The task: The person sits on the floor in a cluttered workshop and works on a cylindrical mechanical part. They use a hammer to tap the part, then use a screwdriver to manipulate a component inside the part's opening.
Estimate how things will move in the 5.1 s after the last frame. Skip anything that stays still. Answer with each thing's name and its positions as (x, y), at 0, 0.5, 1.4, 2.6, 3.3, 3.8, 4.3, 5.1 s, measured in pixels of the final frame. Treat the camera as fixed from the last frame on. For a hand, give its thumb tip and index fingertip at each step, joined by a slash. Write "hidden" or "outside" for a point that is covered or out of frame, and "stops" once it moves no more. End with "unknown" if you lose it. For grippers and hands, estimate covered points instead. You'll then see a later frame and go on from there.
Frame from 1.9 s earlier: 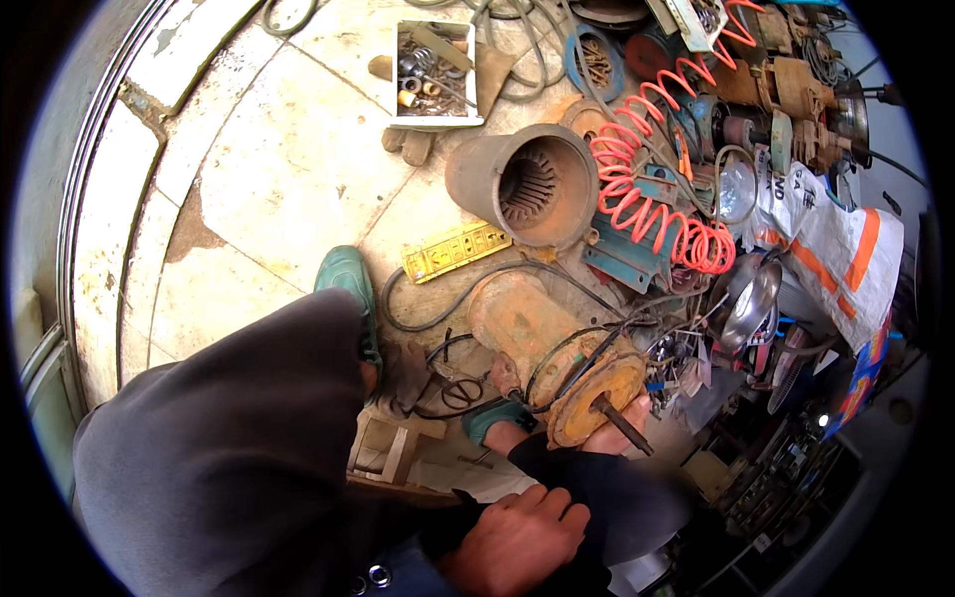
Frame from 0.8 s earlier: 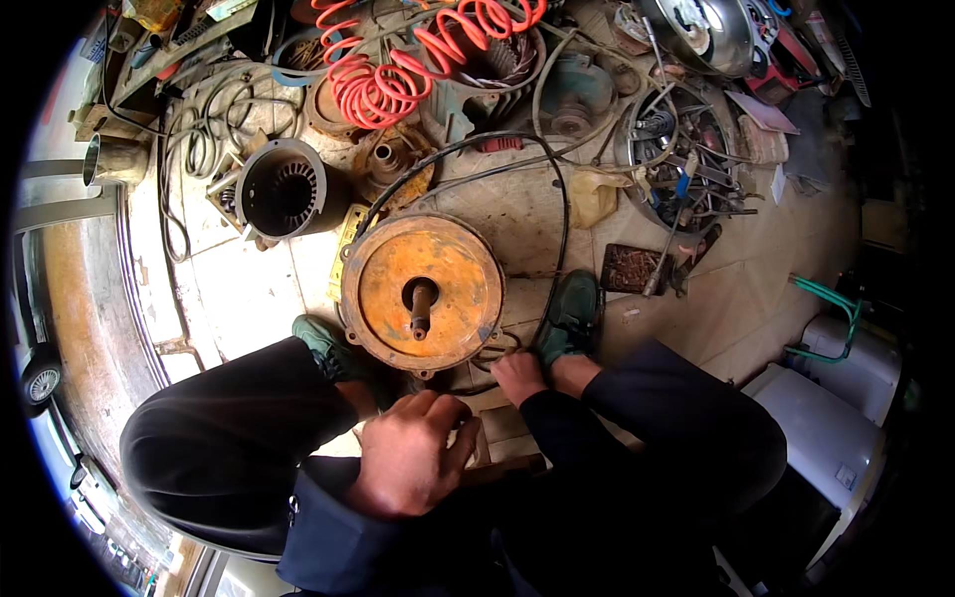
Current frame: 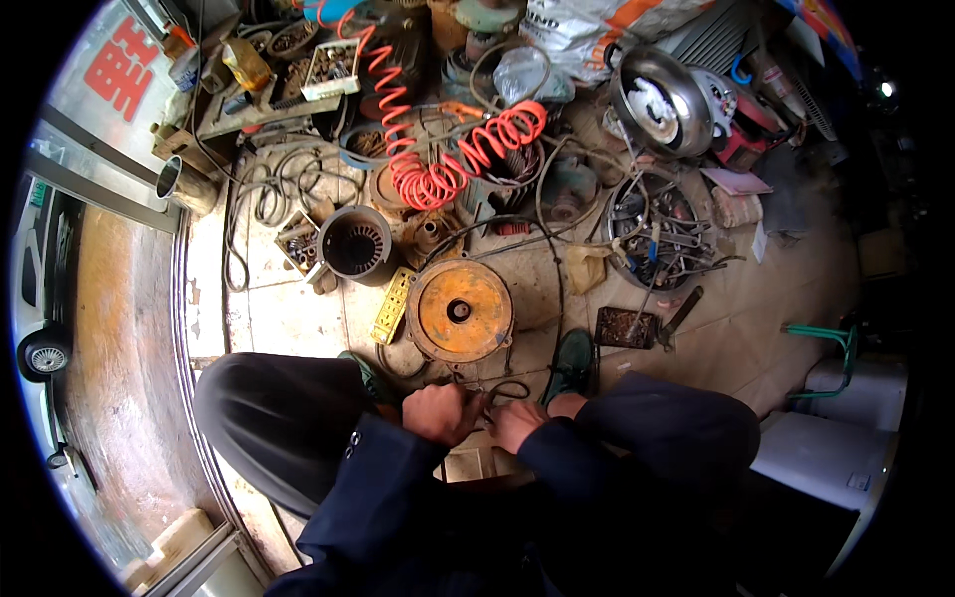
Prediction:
black power cable with stripped wire ends: (489, 406) (497, 396) (542, 337) (523, 325) (519, 324) (539, 346) (540, 357) (542, 337)
left hand: (484, 400)/(458, 408) (497, 422)/(515, 407) (518, 388)/(532, 362) (497, 339)/(508, 375) (509, 359)/(530, 351) (521, 380)/(527, 370) (519, 395)/(532, 372) (517, 376)/(525, 354)
right hand: (490, 427)/(497, 424) (538, 410)/(526, 414) (583, 313)/(551, 288) (539, 322)/(524, 322) (536, 345)/(540, 300) (548, 358)/(539, 329) (554, 363)/(544, 343) (525, 365)/(531, 343)

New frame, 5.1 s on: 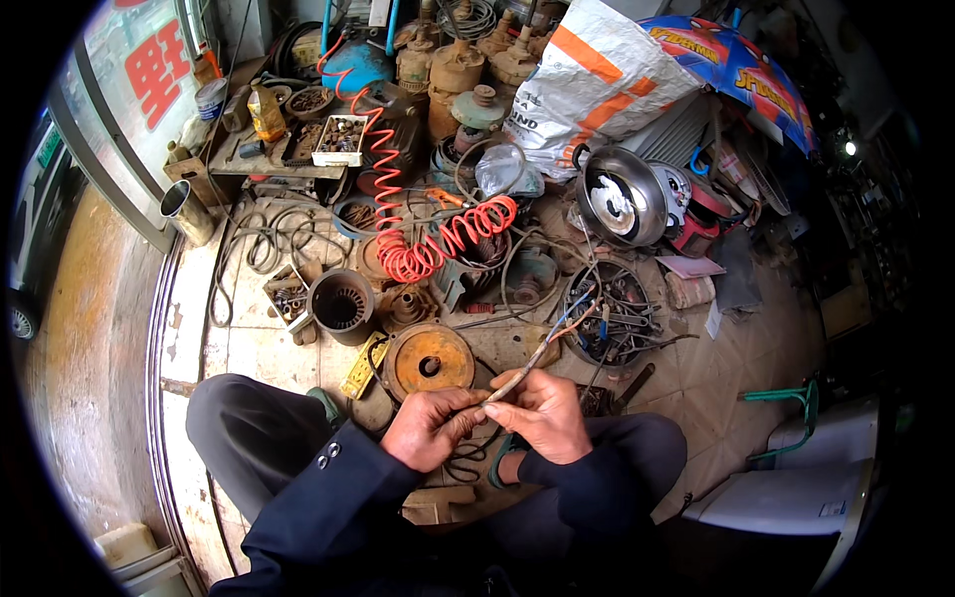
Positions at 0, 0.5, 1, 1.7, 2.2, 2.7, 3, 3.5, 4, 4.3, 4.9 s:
black power cable with stripped wire ends: (504, 391) (502, 401) (460, 411) (496, 412) (513, 416) (512, 419) (509, 427) (521, 428) (524, 427) (512, 405) (522, 449)
left hand: (482, 414)/(489, 398) (483, 427)/(483, 413) (466, 387)/(464, 388) (495, 421)/(494, 427) (509, 425)/(509, 424) (510, 428)/(507, 427) (512, 435)/(504, 434) (519, 441)/(512, 438) (523, 439)/(515, 437) (504, 415)/(507, 415) (514, 448)/(521, 422)
right hand: (489, 403)/(495, 388) (513, 374)/(505, 380) (459, 434)/(466, 423) (529, 403)/(518, 397) (536, 385)/(548, 404) (529, 415)/(523, 391) (528, 420)/(523, 407) (529, 407)/(539, 411) (533, 391)/(547, 409) (544, 381)/(528, 381) (487, 474)/(476, 460)

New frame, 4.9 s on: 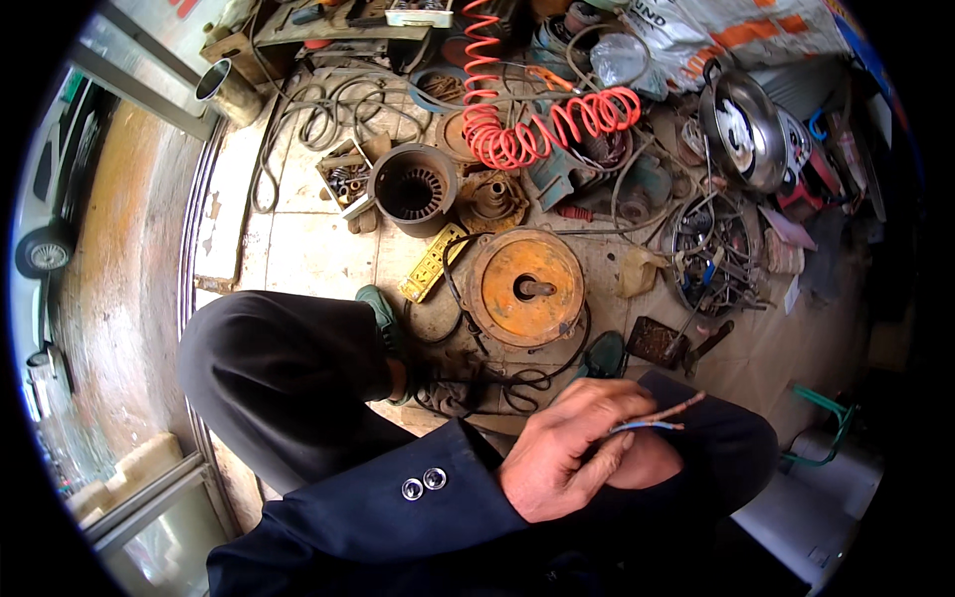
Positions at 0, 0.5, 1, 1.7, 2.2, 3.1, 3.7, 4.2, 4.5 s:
rusty orange pump motor with shaft: (524, 287) (524, 287) (524, 287) (515, 285) (517, 277) (517, 277) (543, 279) (577, 294) (570, 298)
black power cable with stripped wire ends: (627, 427) (622, 395) (603, 390) (458, 244) (652, 329) (373, 288) (364, 325) (451, 298) (453, 290)
left hand: (628, 435)/(646, 404) (530, 413)/(526, 402) (445, 330)/(443, 330) (430, 254)/(448, 265) (585, 416)/(575, 404) (282, 274)/(318, 280) (406, 290)/(423, 291) (496, 275)/(487, 272) (496, 272)/(477, 262)
right hand: (569, 441)/(558, 420) (669, 362)/(681, 342) (690, 322)/(722, 291) (502, 296)/(549, 241) (607, 248)/(641, 195) (397, 492)/(423, 448) (577, 247)/(583, 228) (680, 284)/(664, 269) (661, 306)/(641, 299)

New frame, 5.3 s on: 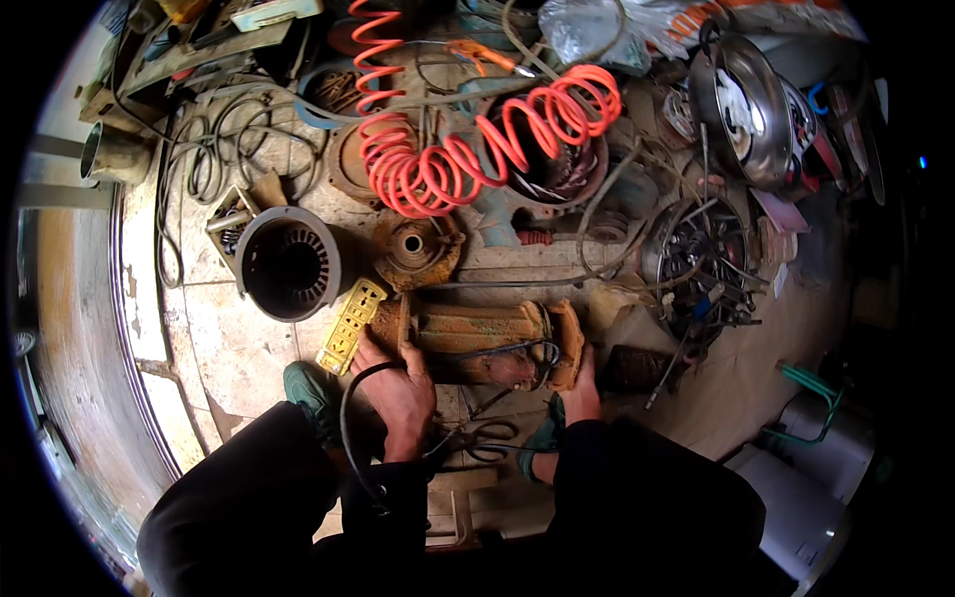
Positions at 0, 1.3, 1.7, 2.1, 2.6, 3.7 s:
black power cable with stripped wire ends: (361, 378) (502, 400) stops
claw hammer: (694, 359) (694, 359) (694, 359) (694, 359) (673, 352) (747, 405)
left hand: (402, 344)/(363, 324) (283, 539)/(263, 440) (355, 496)/(346, 441) (386, 482)/(385, 423) (491, 407)/(503, 336) (499, 380)/(519, 329)
right hand: (584, 331)/(561, 322) (535, 369)/(534, 363) (692, 351)/(685, 356) (758, 387)/(757, 384) (670, 390)/(673, 361) (736, 414)/(743, 403)

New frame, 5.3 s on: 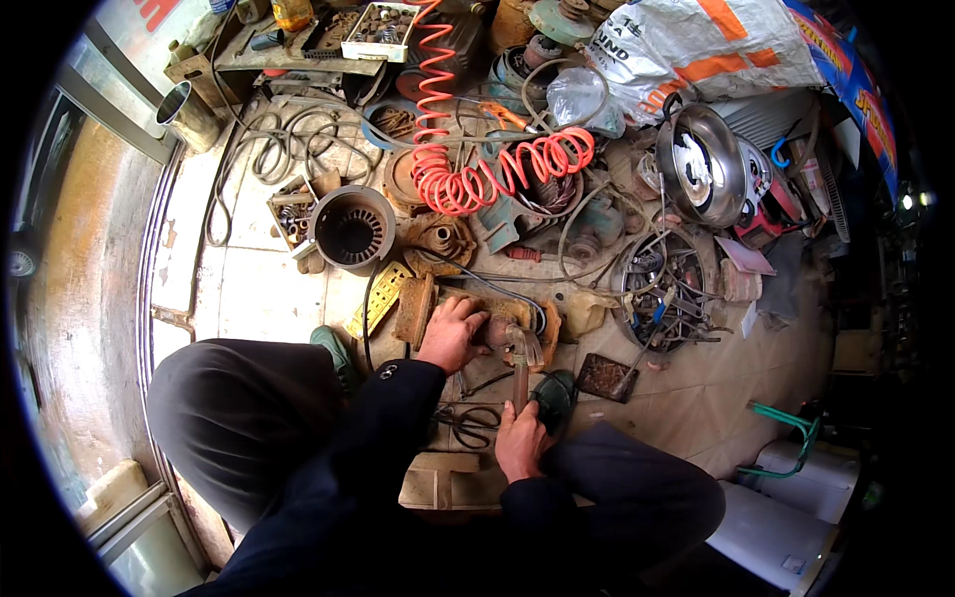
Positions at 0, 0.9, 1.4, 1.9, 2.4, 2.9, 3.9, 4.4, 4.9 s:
claw hammer: (521, 370) (522, 369) (533, 372) (524, 379) (543, 367) (527, 366) (673, 351) (659, 415) (611, 418)
left hand: (482, 349)/(491, 312) (486, 349)/(484, 319) (488, 348)/(486, 318) (487, 348)/(485, 317) (491, 355)/(491, 314) (502, 352)/(509, 310) (499, 356)/(506, 306) (430, 342)/(425, 321) (439, 436)/(436, 405)
right hand: (507, 404)/(522, 413) (506, 404)/(521, 412) (511, 405)/(525, 412) (506, 411)/(521, 419) (522, 403)/(532, 409) (513, 406)/(524, 411) (663, 405)/(670, 421) (645, 446)/(648, 449) (610, 443)/(611, 447)

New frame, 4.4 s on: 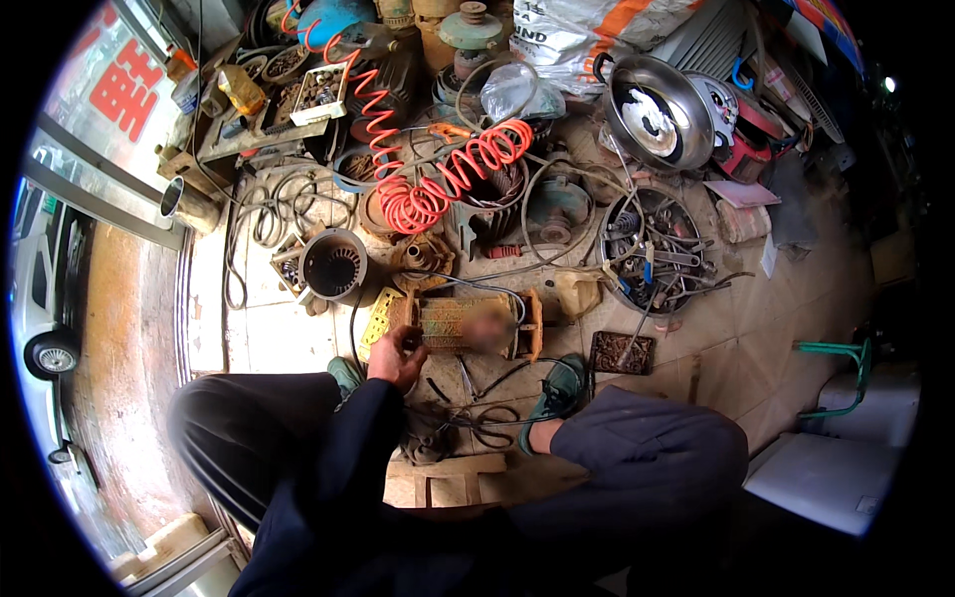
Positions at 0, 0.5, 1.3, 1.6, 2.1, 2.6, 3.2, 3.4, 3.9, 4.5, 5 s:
rusty orange pump motor with shaft: (466, 322) (465, 326) (465, 326) (466, 326) (479, 330) (481, 335) (519, 342) (506, 343) (493, 334) (455, 349) (444, 348)
black power cable with stripped wire ends: (492, 385) (492, 385) (492, 385) (492, 385) (492, 385) (492, 385) (492, 385) (492, 385) (492, 385) (392, 308) (406, 384)
claw hammer: (695, 381) (649, 396) hidden hidden hidden hidden hidden hidden hidden hidden hidden
left hand: (426, 348)/(421, 331) (433, 428)/(427, 400) (487, 437)/(483, 412) (423, 364)/(398, 342) (431, 341)/(398, 334) (429, 334)/(406, 333) (457, 341)/(456, 350) (443, 342)/(451, 346) (439, 353)/(438, 349) (386, 332)/(388, 330) (413, 384)/(414, 384)
right hand: (687, 417)/(692, 419) (652, 421)/(655, 425) (620, 330)/(628, 320) (584, 358)/(587, 334) (577, 347)/(576, 324) (564, 345)/(573, 334) (613, 341)/(626, 330) (581, 341)/(606, 334) (523, 323)/(548, 312) (457, 370)/(461, 372) (460, 358)/(463, 357)

